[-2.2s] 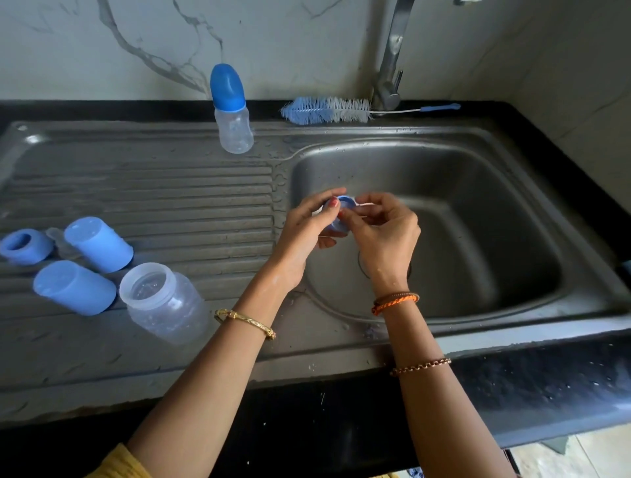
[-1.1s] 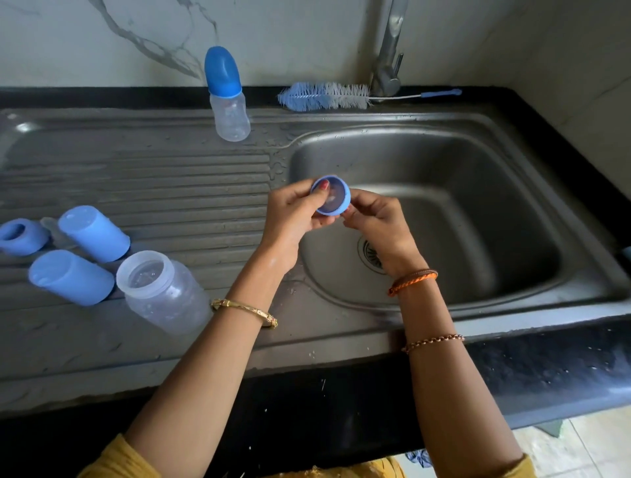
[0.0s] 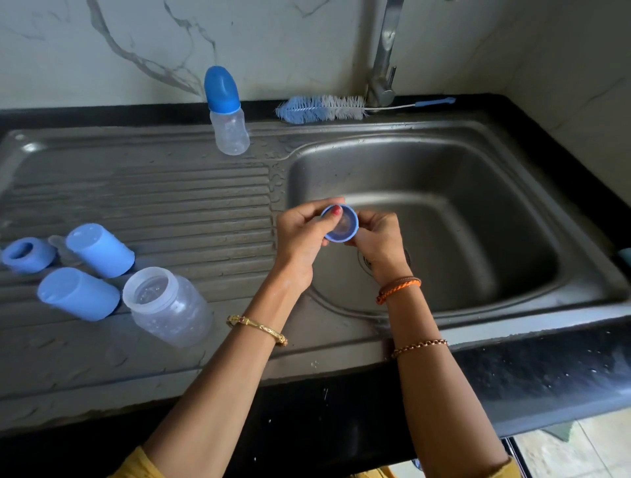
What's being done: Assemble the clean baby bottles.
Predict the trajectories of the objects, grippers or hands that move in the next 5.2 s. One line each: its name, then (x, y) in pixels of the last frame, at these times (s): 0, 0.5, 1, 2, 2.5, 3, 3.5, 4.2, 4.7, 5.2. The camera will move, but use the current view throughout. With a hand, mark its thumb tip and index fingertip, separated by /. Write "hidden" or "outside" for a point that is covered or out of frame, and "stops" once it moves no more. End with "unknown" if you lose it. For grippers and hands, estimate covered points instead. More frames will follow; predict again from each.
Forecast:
blue bottle collar with clear nipple: (339, 224) (315, 214) (327, 217) (333, 207) (318, 196) (338, 213) (336, 214) (340, 217) (326, 213) (337, 226)
left hand: (336, 209)/(340, 199) (313, 208)/(313, 186) (318, 213)/(319, 190) (349, 227)/(335, 186) (333, 203)/(325, 188) (358, 232)/(343, 196) (347, 233)/(336, 189) (324, 215)/(338, 194) (319, 212)/(333, 192) (334, 214)/(348, 198)
right hand: (338, 228)/(332, 219) (318, 215)/(314, 200) (327, 211)/(320, 203) (337, 226)/(335, 219) (326, 221)/(324, 219) (339, 228)/(329, 223) (341, 206)/(330, 202) (330, 216)/(327, 207) (336, 214)/(329, 206) (332, 220)/(329, 216)

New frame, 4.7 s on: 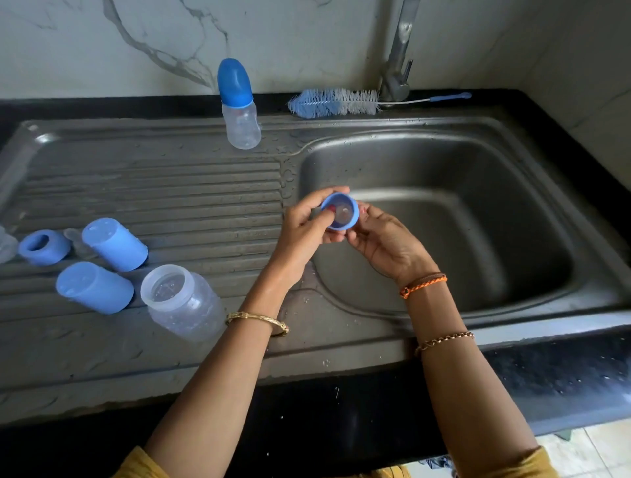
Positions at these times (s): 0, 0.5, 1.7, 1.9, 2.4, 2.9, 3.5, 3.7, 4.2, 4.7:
blue bottle collar with clear nipple: (339, 211) (350, 225) (345, 219) (340, 214) (337, 227) (349, 244) (362, 254) (395, 207) (197, 266) (164, 277)
left hand: (331, 210)/(347, 190) (348, 213)/(362, 197) (343, 217)/(343, 192) (331, 221)/(346, 198) (325, 228)/(325, 203) (341, 243)/(338, 218) (355, 231)/(355, 220) (310, 235)/(316, 216) (214, 317)/(165, 251) (221, 318)/(197, 285)
right hand: (348, 212)/(342, 204) (344, 218)/(341, 214) (343, 222)/(341, 214) (348, 216)/(345, 211) (342, 234)/(337, 214) (350, 248)/(349, 228) (378, 259)/(360, 256) (411, 219)/(399, 218) (189, 271)/(194, 243) (154, 291)/(173, 283)

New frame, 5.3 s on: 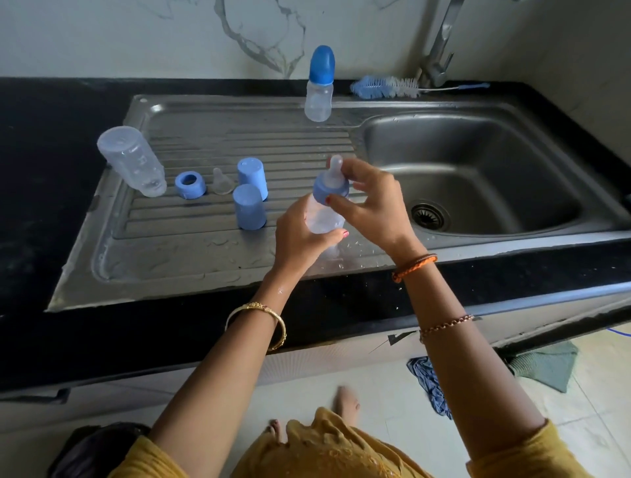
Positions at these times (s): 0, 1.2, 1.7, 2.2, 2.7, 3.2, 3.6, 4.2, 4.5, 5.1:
blue bottle collar with clear nipple: (331, 184) (330, 187) (330, 187) (326, 181) (325, 176) (296, 194) (222, 203) (267, 187) (318, 179) (352, 177)
clear baby bottle body: (323, 214) (324, 216) (325, 216) (326, 217) (311, 223) (295, 231) (220, 236) (269, 224) (314, 216) (328, 195)
light blue bottle cap: (249, 207) (249, 207) (249, 207) (249, 207) (249, 207) (249, 207) (255, 206) (354, 159) (425, 185) (385, 156)
left hand: (345, 230)/(329, 209) (347, 231)/(333, 209) (345, 234)/(327, 212) (344, 236)/(328, 216) (333, 222)/(326, 218) (320, 243)/(296, 226) (251, 244)/(222, 221) (294, 232)/(272, 214) (333, 230)/(315, 205) (344, 218)/(322, 180)
right hand: (325, 196)/(331, 160) (332, 205)/(336, 158) (328, 207)/(321, 162) (302, 209)/(296, 165) (307, 172)/(330, 148) (340, 102)/(332, 97) (255, 209)/(244, 182) (348, 156)/(357, 139) (415, 184)/(422, 185) (402, 145)/(403, 132)

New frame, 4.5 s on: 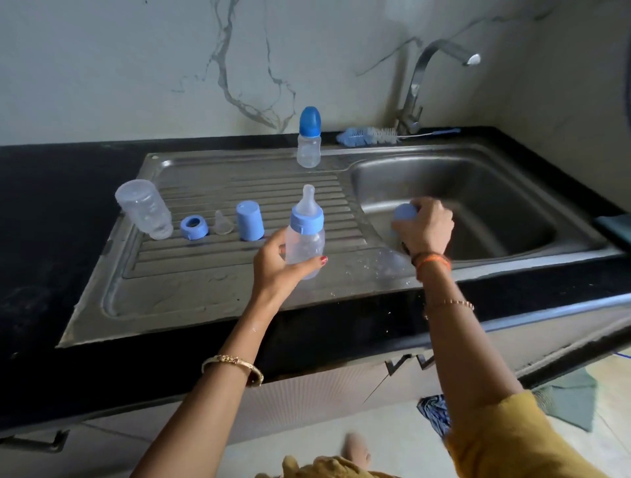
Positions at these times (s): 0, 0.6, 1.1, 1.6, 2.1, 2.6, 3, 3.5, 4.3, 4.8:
blue bottle collar with clear nipple: (308, 216) (337, 212) (336, 204) (345, 215) (355, 188) (340, 163) (293, 148) (275, 145) (279, 134) (278, 132)
clear baby bottle body: (305, 248) (315, 229) (318, 220) (329, 229) (343, 206) (335, 183) (288, 164) (276, 161) (281, 151) (278, 152)
light blue bottle cap: (405, 217) (363, 193) (361, 189) (370, 200) (371, 165) (347, 137) (297, 125) (272, 123) (277, 114) (277, 113)
left hand: (323, 260)/(305, 238) (332, 249)/(311, 216) (329, 244)/(311, 214) (336, 247)/(324, 225) (365, 221)/(344, 199) (349, 180)/(335, 163) (298, 155)/(280, 144) (280, 155)/(265, 145) (282, 149)/(279, 141) (232, 174)/(230, 155)
right hand: (395, 217)/(403, 217) (376, 183)/(376, 172) (366, 185)/(369, 166) (361, 192)/(373, 177) (396, 172)/(402, 167) (349, 192)/(347, 171) (300, 162)/(302, 150) (299, 163)/(289, 157) (319, 162)/(308, 155) (284, 172)/(280, 157)

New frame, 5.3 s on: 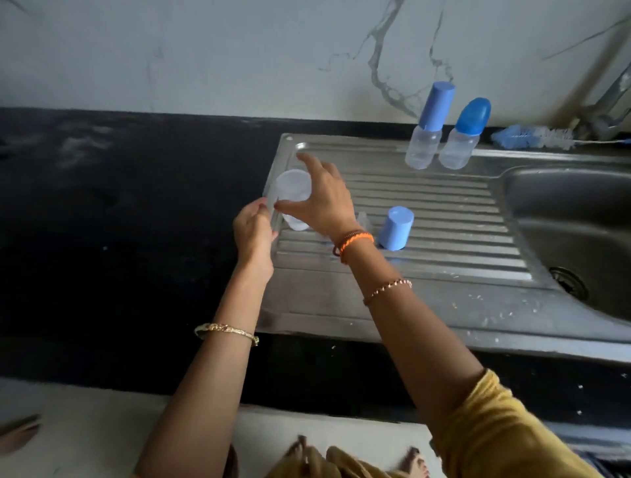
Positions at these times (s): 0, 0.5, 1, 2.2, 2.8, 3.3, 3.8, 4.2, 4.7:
clear baby bottle body: (294, 195) (394, 126) (541, 202) (308, 267) stops
blue bottle collar ring: (332, 224) (332, 224) (332, 224) (327, 221) (484, 252) (382, 292) (378, 295) (401, 282) (423, 268)
clear silicone nipple: (363, 222) (363, 222) (363, 222) (363, 222) (363, 222) (363, 222) (361, 229) (436, 163) (522, 239)
left hand: (264, 204)/(264, 194) (310, 170)/(314, 166) (378, 229)/(378, 223) (320, 299)/(313, 245) (291, 252)/(285, 235) (370, 266)/(392, 280) (369, 273)/(384, 286) (393, 258)/(409, 272) (431, 251)/(432, 253)
right hand: (274, 202)/(298, 153) (414, 99)/(424, 90) (559, 221)/(555, 219) (321, 222)/(319, 205) (473, 255)/(498, 244) (390, 297)/(389, 232) (356, 210)/(358, 201) (452, 157)/(445, 152) (531, 251)/(539, 231)

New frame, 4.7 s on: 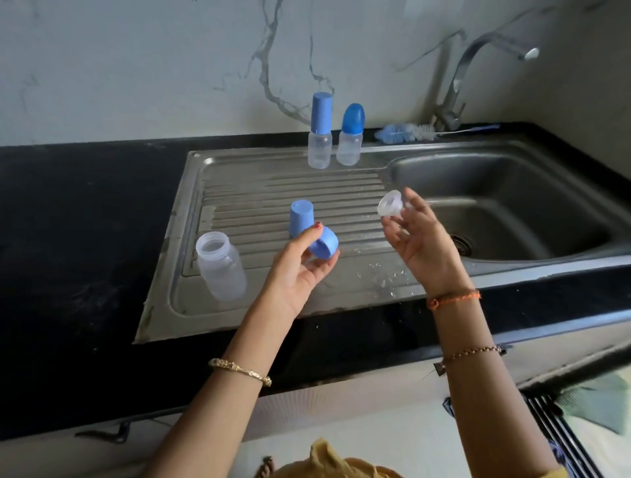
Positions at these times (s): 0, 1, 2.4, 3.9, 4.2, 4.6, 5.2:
blue bottle collar ring: (322, 242) (352, 239) (357, 234) (348, 242) (357, 235) (354, 235) (361, 241)
clear silicone nipple: (391, 205) (354, 239) (357, 235) (348, 243) (357, 235) (354, 235) (360, 239)
left hand: (323, 226)/(326, 229) (345, 212)/(359, 223) (353, 225)/(362, 217) (339, 233)/(347, 226) (349, 225)/(357, 211) (343, 224)/(351, 215) (352, 243)/(357, 220)
right hand: (399, 213)/(400, 196) (357, 233)/(359, 221) (362, 225)/(353, 219) (352, 247)/(344, 229) (365, 233)/(352, 223) (354, 235)/(347, 221) (362, 242)/(358, 238)

